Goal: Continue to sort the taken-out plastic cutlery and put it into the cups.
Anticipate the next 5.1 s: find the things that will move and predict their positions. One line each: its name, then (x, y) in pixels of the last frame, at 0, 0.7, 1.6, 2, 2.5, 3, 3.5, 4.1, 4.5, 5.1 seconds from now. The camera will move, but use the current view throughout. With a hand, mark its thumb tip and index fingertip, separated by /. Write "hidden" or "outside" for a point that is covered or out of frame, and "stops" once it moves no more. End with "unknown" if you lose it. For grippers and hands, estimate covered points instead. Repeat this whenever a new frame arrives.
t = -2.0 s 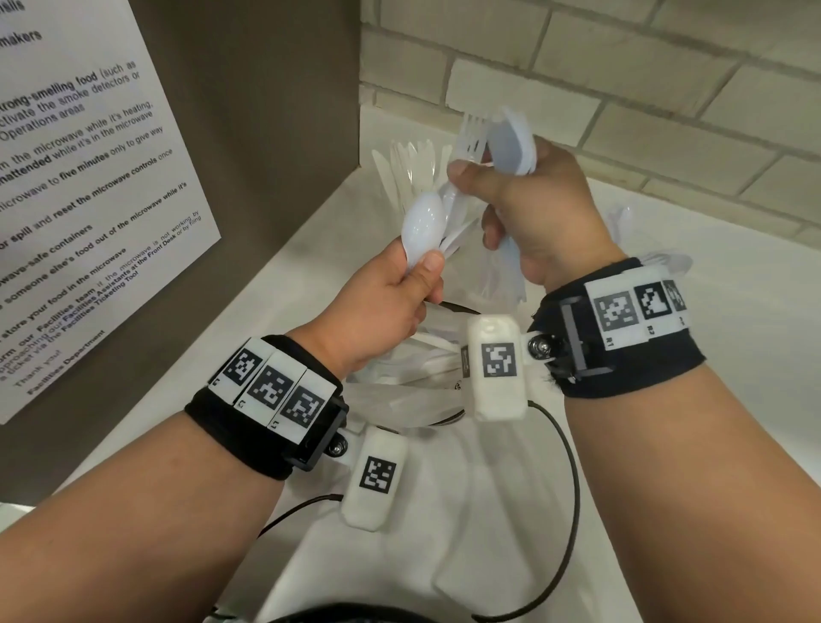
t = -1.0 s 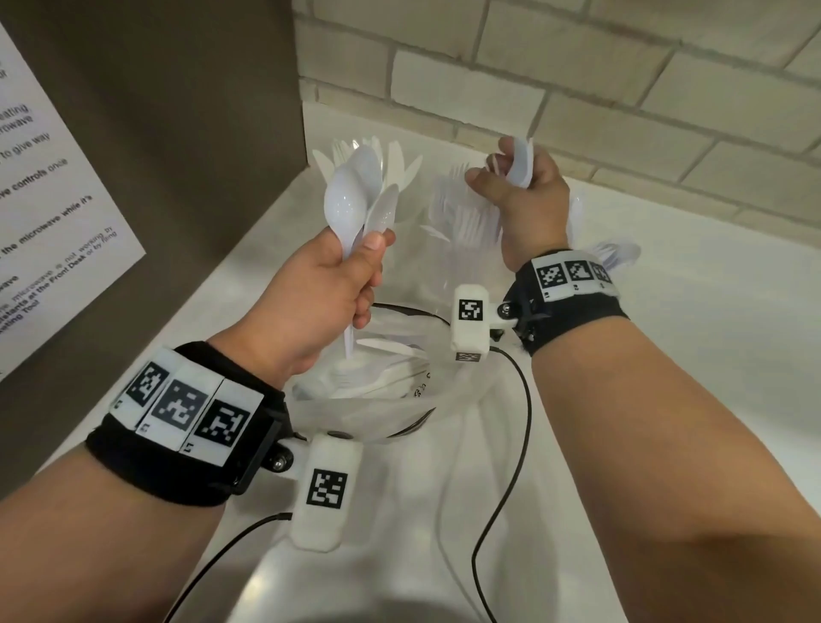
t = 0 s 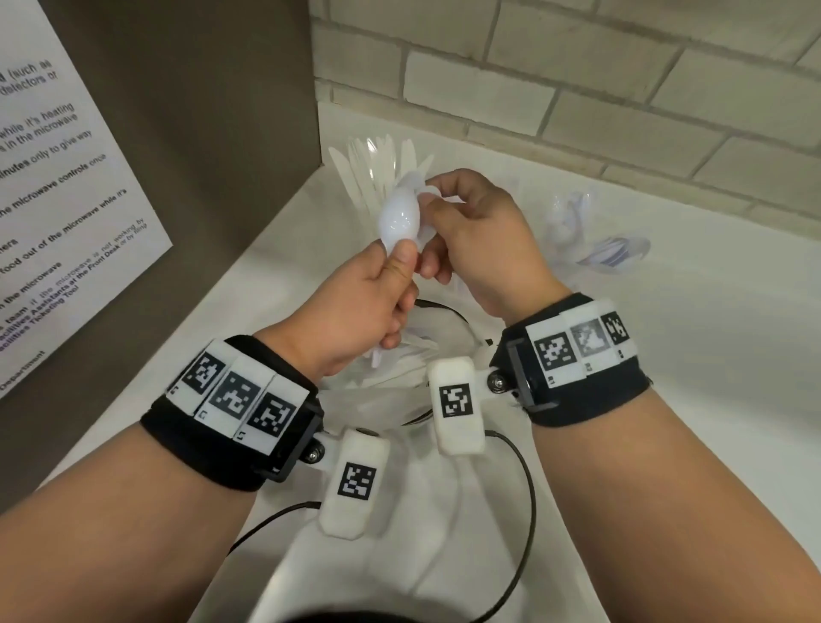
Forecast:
translucent plastic bag with black zipper: (400, 370) (400, 370) (400, 370) (400, 370) (381, 369) (382, 370) (378, 372) (382, 371) (379, 368) (372, 364)
bunch of pale lavender plastic spoons: (400, 241) (430, 256) (582, 233) (593, 244) hidden hidden hidden hidden hidden hidden
bunch of white plastic knives: (398, 360) (398, 360) (398, 360) (398, 360) (398, 360) (381, 381) (376, 393) (379, 402) (378, 384) (398, 348)
small bunch of pale lavender plastic spoons: hidden hidden hidden hidden hidden hidden hidden (386, 357) (390, 353) (414, 326)
left hand: (412, 235)/(425, 272) (447, 325)/(421, 267) (395, 340)/(421, 329) (367, 341)/(377, 342) (364, 428)/(342, 331) (353, 426)/(343, 334) (351, 428)/(343, 345) (358, 431)/(351, 336) (346, 395)/(350, 322) (326, 380)/(347, 303)
right hand: (428, 195)/(421, 198) (418, 233)/(427, 208) (589, 219)/(593, 203) (441, 256)/(424, 248) (406, 386)/(424, 329) (406, 397)/(411, 336) (412, 400)/(413, 329) (418, 407)/(418, 358) (409, 386)/(405, 345) (421, 366)/(420, 349)

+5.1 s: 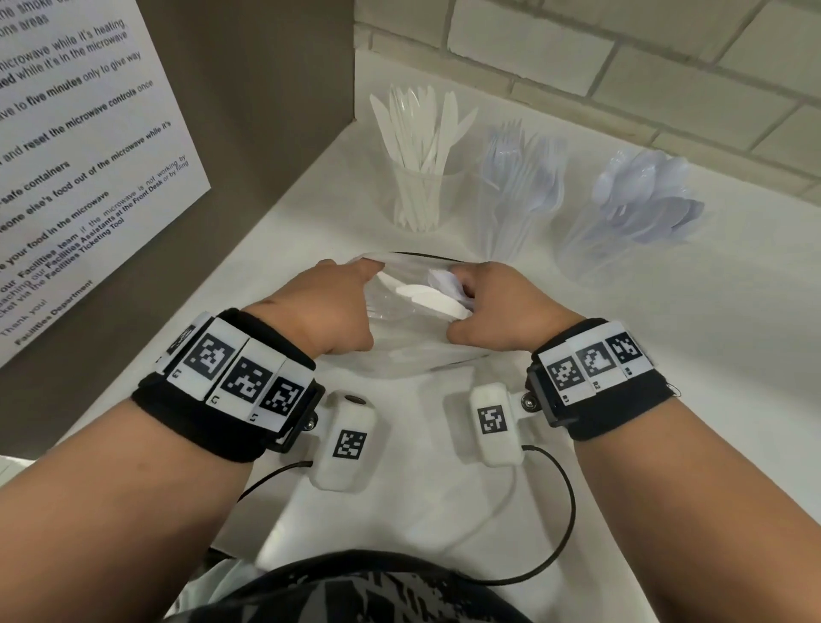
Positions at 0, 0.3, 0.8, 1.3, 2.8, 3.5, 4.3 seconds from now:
translucent plastic bag with black zipper: (408, 319) (404, 315) (402, 309) (404, 324) (407, 296) stops
bunch of white plastic knives: (439, 302) (445, 306) (444, 288) (456, 271) (387, 166) (350, 117) (410, 214)
small bunch of pale lavender plastic spoons: (449, 285) (450, 284) (435, 264) (433, 249) (396, 161) (320, 123) (375, 171)
left hand: (356, 334)/(379, 260) (361, 331)/(378, 258) (367, 320)/(380, 251) (392, 359)/(395, 277) (422, 129)/(414, 106) (398, 141)/(425, 157) (402, 157)/(430, 209)
right hand: (451, 327)/(454, 309) (449, 327)/(452, 311) (432, 307)/(423, 279) (415, 286)/(421, 279) (366, 254)/(388, 223) (362, 255)/(382, 259) (404, 141)/(402, 137)

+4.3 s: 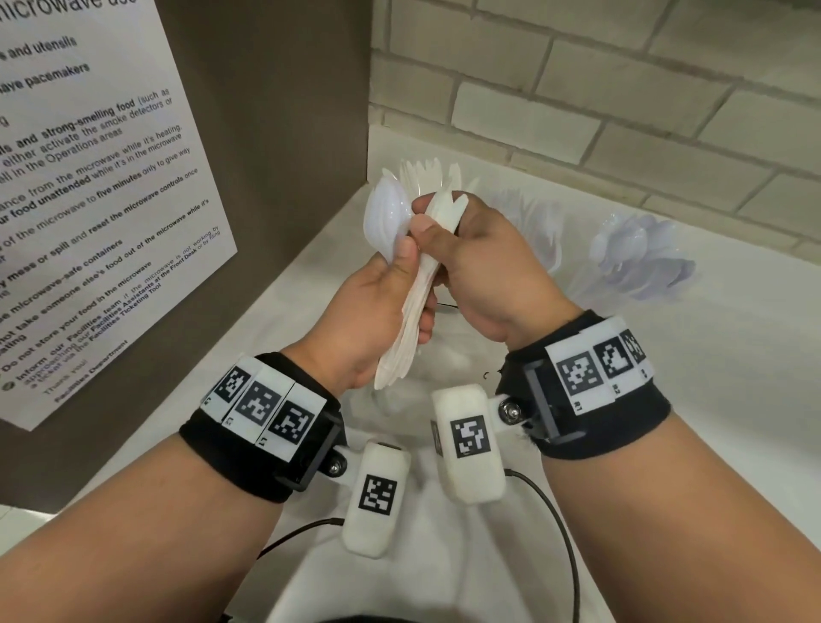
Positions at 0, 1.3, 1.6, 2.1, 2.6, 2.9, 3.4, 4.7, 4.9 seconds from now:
bunch of white plastic knives: (421, 285) (432, 206) (423, 213) hidden hidden hidden hidden hidden hidden
small bunch of pale lavender plastic spoons: (389, 244) (358, 255) (370, 253) (414, 238) (410, 252) (427, 247) (445, 250) (696, 197) (680, 207)
single pale plastic fork: hidden hidden hidden hidden (492, 257) (625, 164) hidden hidden hidden
left hand: (413, 232)/(438, 275) (374, 247)/(395, 273) (384, 243)/(409, 263) (424, 249)/(432, 257) (415, 252)/(437, 265) (426, 249)/(450, 266) (430, 255)/(452, 253) (504, 431)/(489, 359) (481, 451)/(475, 367)
right hand: (415, 217)/(413, 214) (445, 181)/(444, 142) (450, 150)/(445, 113) (411, 226)/(439, 205) (528, 206)/(520, 162) (675, 140)/(666, 79) (571, 207)/(567, 180) (767, 183)/(746, 124) (715, 214)/(696, 164)

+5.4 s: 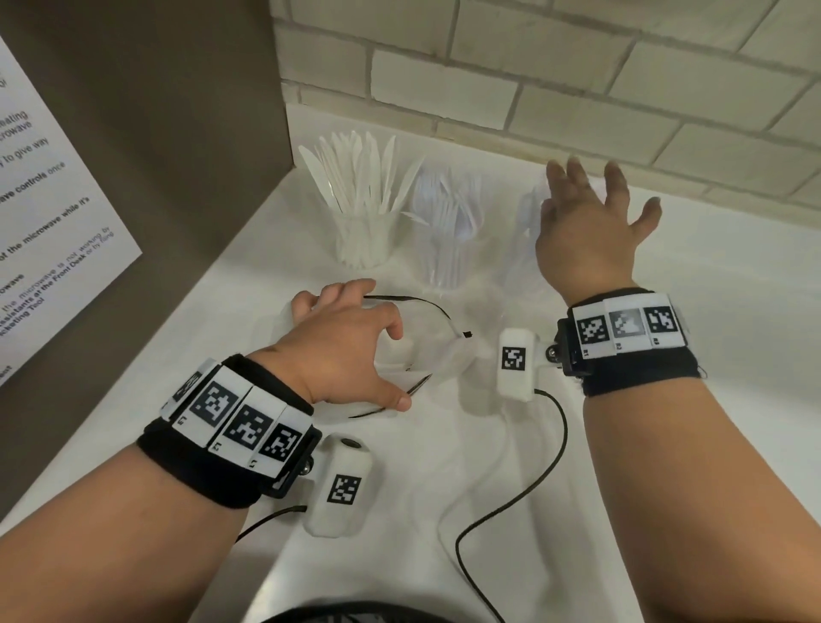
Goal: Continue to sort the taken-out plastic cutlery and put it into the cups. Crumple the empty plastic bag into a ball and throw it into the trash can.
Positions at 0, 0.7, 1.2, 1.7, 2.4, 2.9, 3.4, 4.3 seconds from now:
translucent plastic bag with black zipper: (398, 353) (344, 314) (360, 299) (375, 314) (385, 322) (399, 306) (397, 316) (383, 279)
left hand: (415, 403)/(404, 336) (325, 271)/(339, 300) (310, 261)/(310, 250) (303, 311)/(305, 272) (268, 331)/(280, 331) (259, 191)/(290, 298) (366, 385)/(406, 338) (365, 275)/(396, 269)
right hand: (555, 205)/(553, 167) (380, 285)/(384, 261) (412, 284)/(411, 268) (477, 314)/(469, 294) (461, 308)/(460, 278) (477, 252)/(474, 236) (449, 247)/(438, 211) (406, 263)/(383, 264)

